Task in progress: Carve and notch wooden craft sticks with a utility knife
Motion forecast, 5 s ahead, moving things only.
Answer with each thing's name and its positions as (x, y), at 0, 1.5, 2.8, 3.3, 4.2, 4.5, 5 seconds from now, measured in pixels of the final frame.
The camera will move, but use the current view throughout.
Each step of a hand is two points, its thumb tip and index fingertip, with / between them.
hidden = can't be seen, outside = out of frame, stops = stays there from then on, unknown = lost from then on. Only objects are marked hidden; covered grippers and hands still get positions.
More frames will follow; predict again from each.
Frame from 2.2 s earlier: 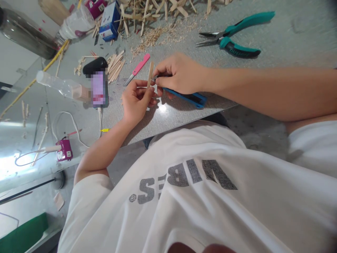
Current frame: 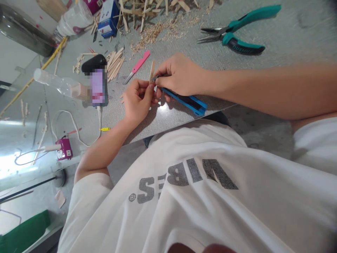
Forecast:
blue utility knife: (182, 99) (181, 99) (185, 99) (184, 97) (181, 79) (178, 88) (181, 89)
wooden craft stick: (151, 80) (150, 81) (151, 83) (153, 84) (155, 97) (150, 99) (156, 106)
left hand: (155, 79)/(149, 87) (155, 80)/(147, 87) (156, 85)/(146, 92) (159, 83)/(147, 91) (149, 103)/(146, 111) (146, 106)/(145, 115) (154, 114)/(154, 123)
right hand: (158, 85)/(155, 94) (157, 86)/(155, 94) (156, 88)/(158, 96) (158, 88)/(157, 94) (162, 91)/(166, 94) (161, 101)/(164, 98) (163, 104)/(163, 96)

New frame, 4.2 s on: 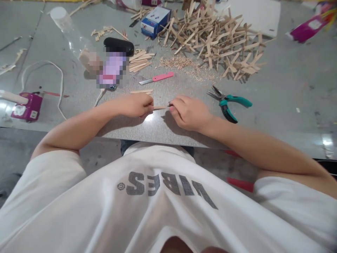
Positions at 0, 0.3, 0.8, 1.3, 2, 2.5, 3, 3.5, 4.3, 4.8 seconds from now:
blue utility knife: (187, 108) (180, 112) (183, 115) (183, 117) (186, 116) (186, 115) (187, 114) (187, 116) (183, 117) (184, 115)
wooden craft stick: (160, 108) (156, 108) (158, 117) (161, 119) (162, 119) (161, 118) stops
left hand: (152, 110)/(147, 115) (149, 111)/(145, 119) (153, 122)/(150, 129) (157, 127)/(157, 132) (158, 126)/(158, 131) (157, 126)/(158, 130) (158, 125)/(157, 130) (157, 124)/(156, 129) (157, 123)/(157, 129) (156, 124)/(159, 129)
right hand: (169, 108)/(169, 110) (163, 115)/(164, 112) (165, 118)/(166, 111) (162, 127)/(162, 119) (165, 126)/(165, 108) (164, 126)/(168, 111) (164, 125)/(166, 110) (163, 126)/(168, 113) (158, 122)/(164, 112) (160, 126)/(167, 115)

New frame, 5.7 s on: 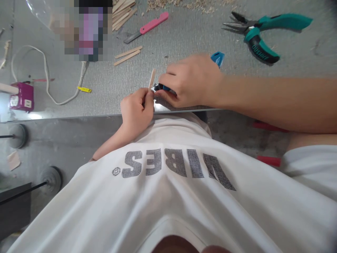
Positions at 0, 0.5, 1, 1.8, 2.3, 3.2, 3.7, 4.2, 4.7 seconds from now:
left hand: (151, 91)/(153, 101) (154, 89)/(153, 100) (152, 92)/(153, 100) (153, 88)/(154, 98) (153, 86)/(153, 98) (153, 94)/(149, 107) (153, 89)/(152, 101) (152, 86)/(152, 98) (151, 87)/(151, 98)
right hand: (156, 91)/(169, 84) (156, 92)/(165, 83) (157, 92)/(167, 84) (157, 89)/(164, 83) (157, 85)/(166, 78) (157, 92)/(165, 87) (154, 90)/(162, 84) (151, 89)/(160, 81) (154, 91)/(160, 84)

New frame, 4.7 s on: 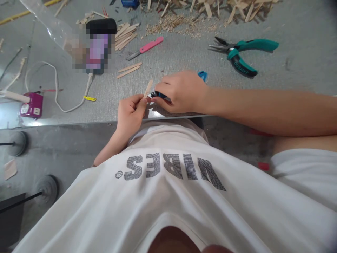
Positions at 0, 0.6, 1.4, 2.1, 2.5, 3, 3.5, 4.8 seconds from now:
blue utility knife: (177, 86) (176, 88) (177, 87) (178, 88) (182, 79) (179, 85) stops
left hand: (150, 97)/(150, 106) (150, 99)/(150, 108) (152, 99)/(150, 109) (148, 99)/(147, 112) (149, 100)/(153, 104) (152, 99)/(148, 111) (150, 99)/(152, 108) (152, 99)/(144, 112)
right hand: (153, 100)/(158, 94) (151, 98)/(156, 93) (153, 97)/(157, 96) (153, 98)/(157, 93) (156, 89)/(160, 84) (151, 96)/(157, 94) (154, 97)/(158, 95) (153, 99)/(159, 94)

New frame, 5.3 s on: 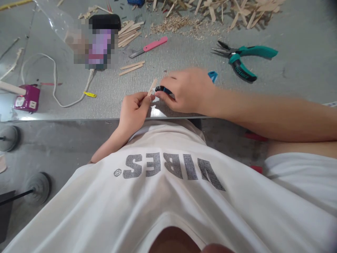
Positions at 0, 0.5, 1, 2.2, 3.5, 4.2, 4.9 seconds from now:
blue utility knife: (184, 84) (183, 88) (189, 76) (185, 79) (185, 67) (184, 72) (186, 72)
wooden craft stick: (152, 89) (153, 90) (153, 91) (150, 84) (161, 72) stops
left hand: (153, 97)/(153, 106) (155, 97)/(149, 110) (153, 99)/(155, 105) (152, 89)/(150, 98) (153, 76)/(153, 87) (156, 77)/(154, 84) (153, 77)/(154, 83)
right hand: (158, 93)/(162, 88) (158, 96)/(162, 94) (158, 83)/(166, 77) (159, 86)/(166, 82) (166, 71)/(169, 66) (162, 81)/(164, 65) (161, 81)/(163, 72)

